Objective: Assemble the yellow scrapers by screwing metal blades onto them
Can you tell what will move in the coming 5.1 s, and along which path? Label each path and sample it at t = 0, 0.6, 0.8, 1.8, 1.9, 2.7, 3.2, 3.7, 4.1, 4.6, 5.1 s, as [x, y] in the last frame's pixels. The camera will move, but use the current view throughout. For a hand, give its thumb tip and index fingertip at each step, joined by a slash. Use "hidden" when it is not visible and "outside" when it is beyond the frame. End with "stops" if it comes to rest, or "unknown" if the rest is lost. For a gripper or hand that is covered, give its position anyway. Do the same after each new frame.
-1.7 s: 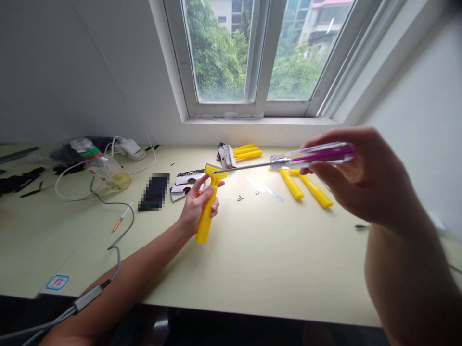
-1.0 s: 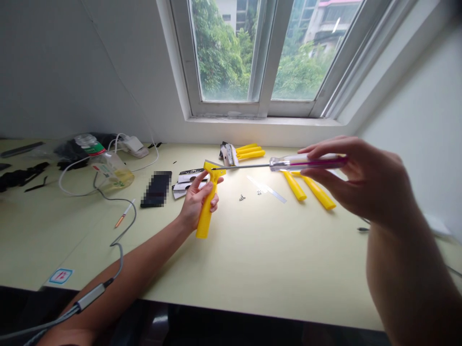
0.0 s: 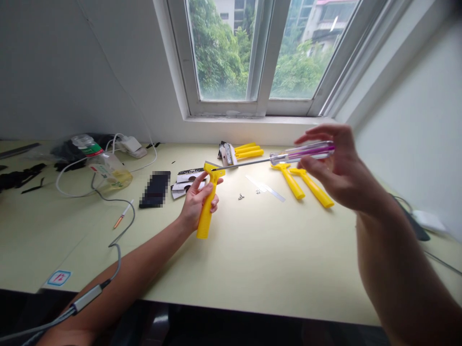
screwdriver with clear purple handle: [279, 159] [279, 161] [280, 161] [276, 160] [275, 162] [267, 165] [276, 182] [255, 227] stops
yellow scraper with blade: [208, 199] [208, 200] [209, 200] [208, 200] [208, 199] [207, 198] [194, 189] [207, 199] [228, 185] [242, 170] [254, 164]
black and white cardboard sleeve: [189, 176] [189, 176] [189, 176] [189, 176] [189, 176] [189, 176] [189, 176] [189, 176] [189, 176] [194, 174] [207, 165]
left hand: [214, 185]/[208, 168] [214, 186]/[210, 171] [215, 186]/[211, 171] [214, 186]/[210, 172] [214, 186]/[210, 171] [213, 184]/[208, 171] [193, 173]/[189, 161] [213, 184]/[199, 171] [232, 169]/[217, 173] [202, 181]/[198, 167] [213, 176]/[214, 157]
right hand: [303, 160]/[305, 137] [303, 161]/[304, 140] [302, 166]/[304, 136] [299, 162]/[299, 137] [295, 165]/[297, 137] [284, 168]/[286, 147] [294, 185]/[295, 178] [272, 232]/[268, 224] [226, 203]/[227, 204] [243, 185]/[241, 180] [253, 166]/[252, 168]

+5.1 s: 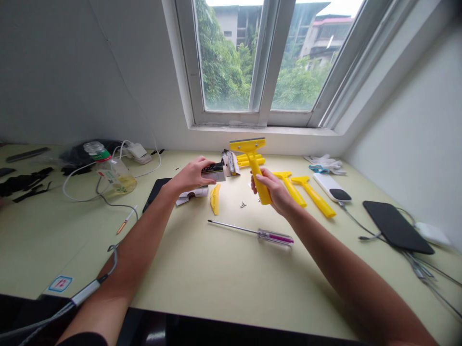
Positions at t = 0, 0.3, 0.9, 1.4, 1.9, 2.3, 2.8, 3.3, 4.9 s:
yellow scraper with blade: [257, 173] [290, 155] [283, 160] [279, 161] [280, 164] [267, 170] [260, 179] [250, 192] [252, 168]
black and white cardboard sleeve: [212, 173] [256, 196] [264, 198] [256, 185] [266, 188] [265, 190] [265, 197] [262, 198] [229, 163]
left hand: [217, 183]/[218, 165] [251, 208]/[261, 193] [254, 208]/[264, 191] [253, 197]/[262, 174] [255, 202]/[258, 191] [250, 196]/[262, 191] [248, 200]/[261, 200] [247, 200]/[260, 201] [237, 170]/[234, 164]
right hand: [256, 175]/[255, 176] [285, 154]/[287, 154] [270, 166]/[275, 159] [265, 168]/[263, 164] [273, 160]/[266, 169] [265, 168]/[258, 176] [269, 167]/[265, 169] [273, 168]/[273, 171] unknown

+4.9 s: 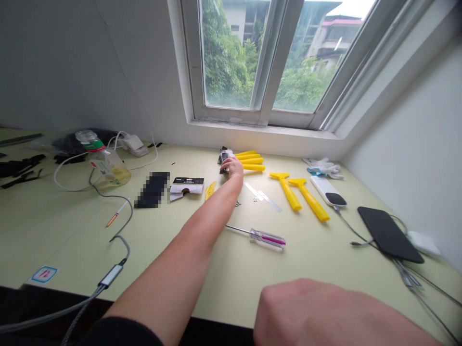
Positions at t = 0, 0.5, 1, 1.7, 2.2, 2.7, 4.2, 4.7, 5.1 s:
yellow scraper handle: [311, 200] [311, 200] [311, 200] [302, 178] [251, 168] [277, 184] [221, 188] [207, 196] [209, 200]

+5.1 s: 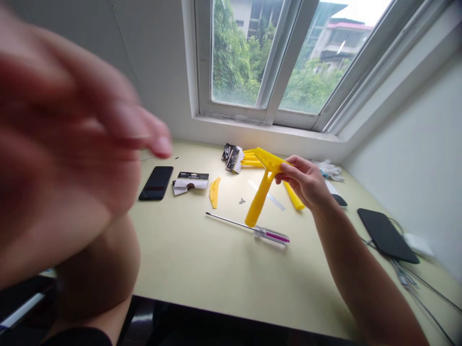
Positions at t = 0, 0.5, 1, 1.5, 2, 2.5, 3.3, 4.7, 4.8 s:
yellow scraper handle: [263, 188] [237, 177] [231, 175] [233, 177] [233, 178] [236, 186] [241, 196] [229, 195] [221, 187]
metal scraper blade: [276, 202] [276, 202] [275, 200] [275, 204] [274, 204] [278, 190] [271, 182] [256, 178] [248, 170]
right hand: [282, 166]/[283, 169] [272, 171]/[269, 173] [274, 201]/[272, 188] [272, 201]/[273, 200] [272, 205]/[271, 191] [274, 193]/[278, 194] [268, 184]/[268, 185] [260, 180]/[254, 180] [262, 178]/[257, 180]

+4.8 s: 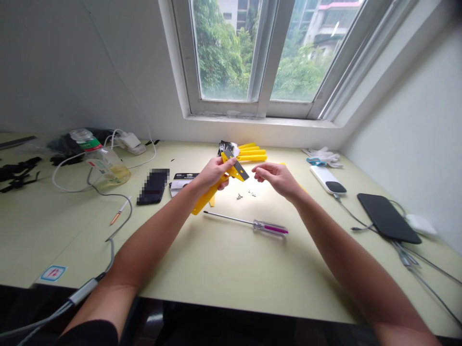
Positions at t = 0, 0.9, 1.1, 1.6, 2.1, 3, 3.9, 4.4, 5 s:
yellow scraper handle: [214, 185] [202, 177] [206, 181] [221, 197] [224, 201] [227, 203] [228, 199] [218, 184] [223, 189]
metal scraper blade: [238, 166] [211, 147] [219, 152] [241, 175] [242, 179] hidden [247, 172] [228, 156] [241, 165]
yellow clamp plate: [212, 200] [209, 186] [216, 187] [268, 168] [264, 165] [242, 179] [244, 175] [225, 161] [237, 168]
left hand: [239, 159]/[234, 168] [213, 139]/[209, 152] [219, 144]/[217, 155] [242, 167]/[239, 178] [243, 171]/[241, 183] [234, 163]/[242, 182] [251, 178]/[246, 179] [228, 161]/[229, 164] [241, 169]/[239, 173]
right hand: [255, 173]/[251, 175] [210, 194]/[214, 189] [223, 191]/[221, 187] [269, 170]/[265, 153] [266, 166]/[265, 157] [245, 180]/[244, 178] [251, 173]/[250, 179] [253, 184]/[251, 187] [252, 186]/[252, 189]

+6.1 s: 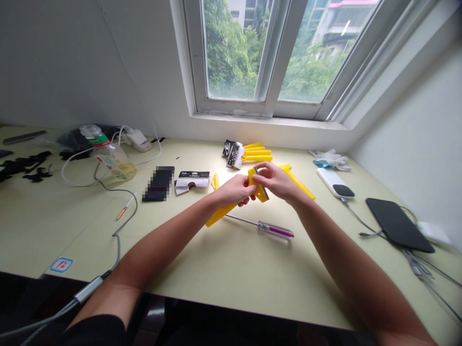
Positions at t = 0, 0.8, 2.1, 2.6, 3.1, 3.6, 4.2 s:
yellow scraper handle: [232, 202] [237, 184] [223, 177] [224, 179] [228, 187] stops
metal scraper blade: [262, 185] [267, 179] hidden hidden [251, 158] [253, 159] [252, 161]
yellow clamp plate: [258, 185] [264, 180] [238, 156] [241, 157] [248, 163] stops
small metal fastener: [254, 176] hidden [248, 194] [248, 189] [256, 172] stops
left hand: [263, 186]/[256, 194] [256, 186]/[260, 186] [238, 158]/[241, 157] [242, 161]/[243, 159] [251, 175]/[251, 169] stops
right hand: [252, 176]/[254, 173] [263, 168]/[264, 169] [254, 192]/[248, 191] [251, 187]/[249, 189] [255, 173]/[256, 174] [257, 171]/[260, 167] [256, 171]/[256, 165]

